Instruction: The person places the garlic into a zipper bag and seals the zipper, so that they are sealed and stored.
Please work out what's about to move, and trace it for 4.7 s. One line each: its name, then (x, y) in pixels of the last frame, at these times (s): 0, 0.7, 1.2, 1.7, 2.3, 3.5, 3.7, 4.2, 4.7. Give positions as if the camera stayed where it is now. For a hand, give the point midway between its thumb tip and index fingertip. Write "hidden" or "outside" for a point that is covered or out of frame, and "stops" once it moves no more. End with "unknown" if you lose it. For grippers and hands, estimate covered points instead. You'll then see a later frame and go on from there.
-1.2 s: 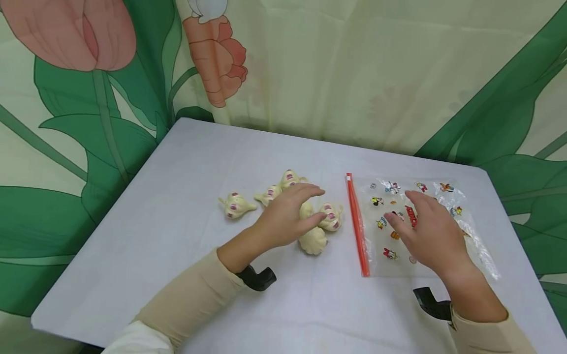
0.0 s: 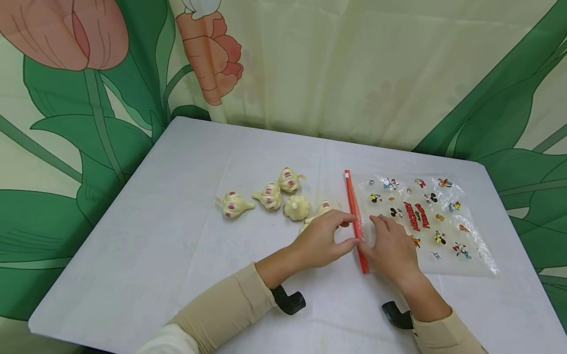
clear cartoon-print zipper bag with red zip: (420, 223) (420, 224) (415, 221) (409, 222) (409, 223) (403, 224) (402, 223) (400, 219) (399, 217)
right hand: (368, 232) (373, 232) (390, 229) (403, 232) (420, 231) (403, 222) (408, 213) (408, 208) (406, 205)

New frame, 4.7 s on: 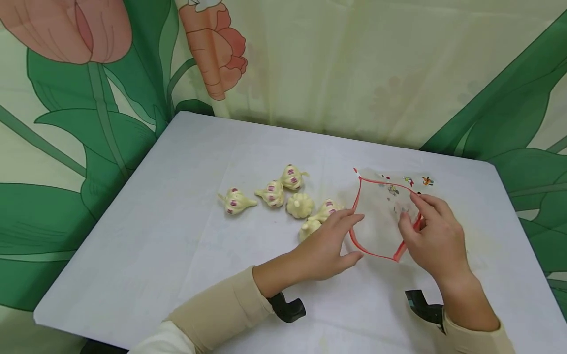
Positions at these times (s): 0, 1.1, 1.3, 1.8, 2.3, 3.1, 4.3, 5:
garlic bulb: (309, 230) (316, 237) (316, 237) (321, 236) (342, 224) (381, 212) stops
left hand: (365, 236) (317, 238) (316, 238) (317, 234) (335, 222) (372, 218) (380, 223) (353, 197)
right hand: (413, 205) (404, 214) stops

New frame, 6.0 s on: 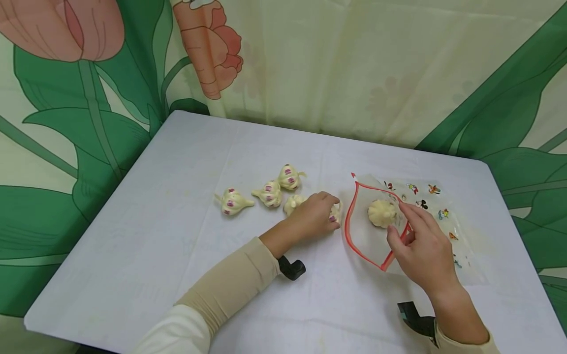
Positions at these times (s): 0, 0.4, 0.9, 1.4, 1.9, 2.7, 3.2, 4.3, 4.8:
garlic bulb: (334, 211) (336, 210) (348, 220) (359, 218) (367, 230) (379, 236) stops
left hand: (342, 213) (346, 211) (358, 216) (360, 211) (359, 225) (375, 233) (377, 234) (317, 203) (301, 204)

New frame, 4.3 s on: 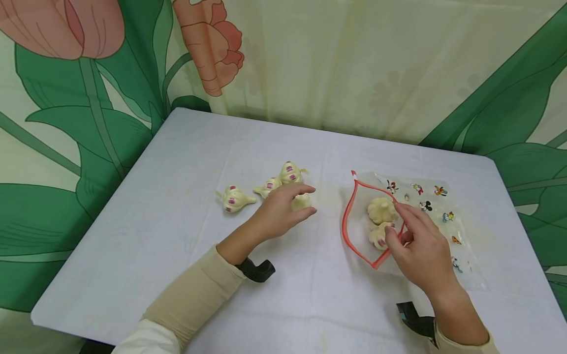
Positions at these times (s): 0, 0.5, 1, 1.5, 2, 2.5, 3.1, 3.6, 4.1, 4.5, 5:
garlic bulb: (300, 203) (300, 204) (303, 206) (316, 208) (338, 210) (360, 218) (374, 224) (380, 220) (385, 220) stops
left hand: (319, 200) (303, 202) (303, 204) (311, 207) (329, 211) (350, 219) (365, 227) (376, 226) (380, 229) (382, 227) (365, 222)

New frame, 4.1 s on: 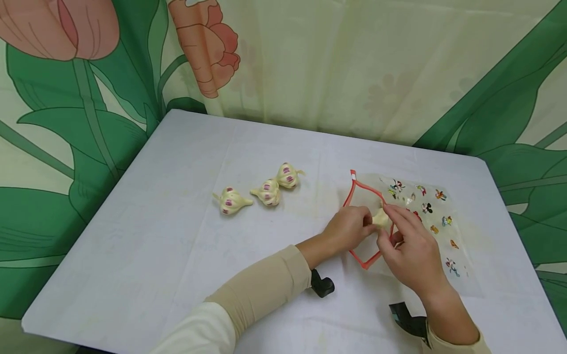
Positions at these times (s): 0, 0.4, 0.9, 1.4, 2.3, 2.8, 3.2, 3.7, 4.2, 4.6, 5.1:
garlic bulb: (268, 193) (268, 193) (268, 193) (268, 193) (273, 194) (277, 201) (303, 212) (346, 220) (362, 227) (366, 231) (366, 233)
left hand: (377, 229) (378, 228) (361, 222) (313, 203) (278, 192) (283, 197) (309, 209) (349, 218) (364, 225) (372, 231) (376, 230)

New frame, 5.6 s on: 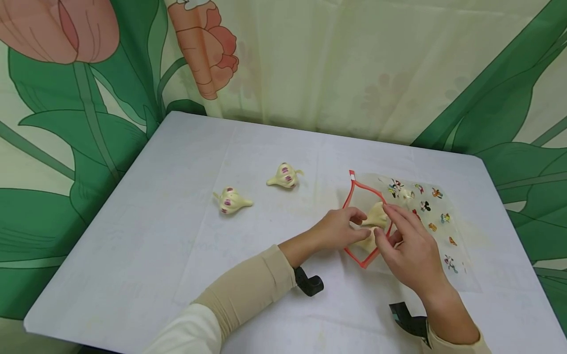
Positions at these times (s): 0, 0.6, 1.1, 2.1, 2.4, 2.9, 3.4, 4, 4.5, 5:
garlic bulb: (284, 175) (284, 175) (284, 175) (284, 175) (285, 175) (288, 176) (289, 179) (294, 190) (304, 198) (330, 207)
left hand: (372, 228) (372, 234) (377, 234) (307, 173) (296, 167) (296, 171) (296, 175) (299, 185) (312, 195) (336, 203)

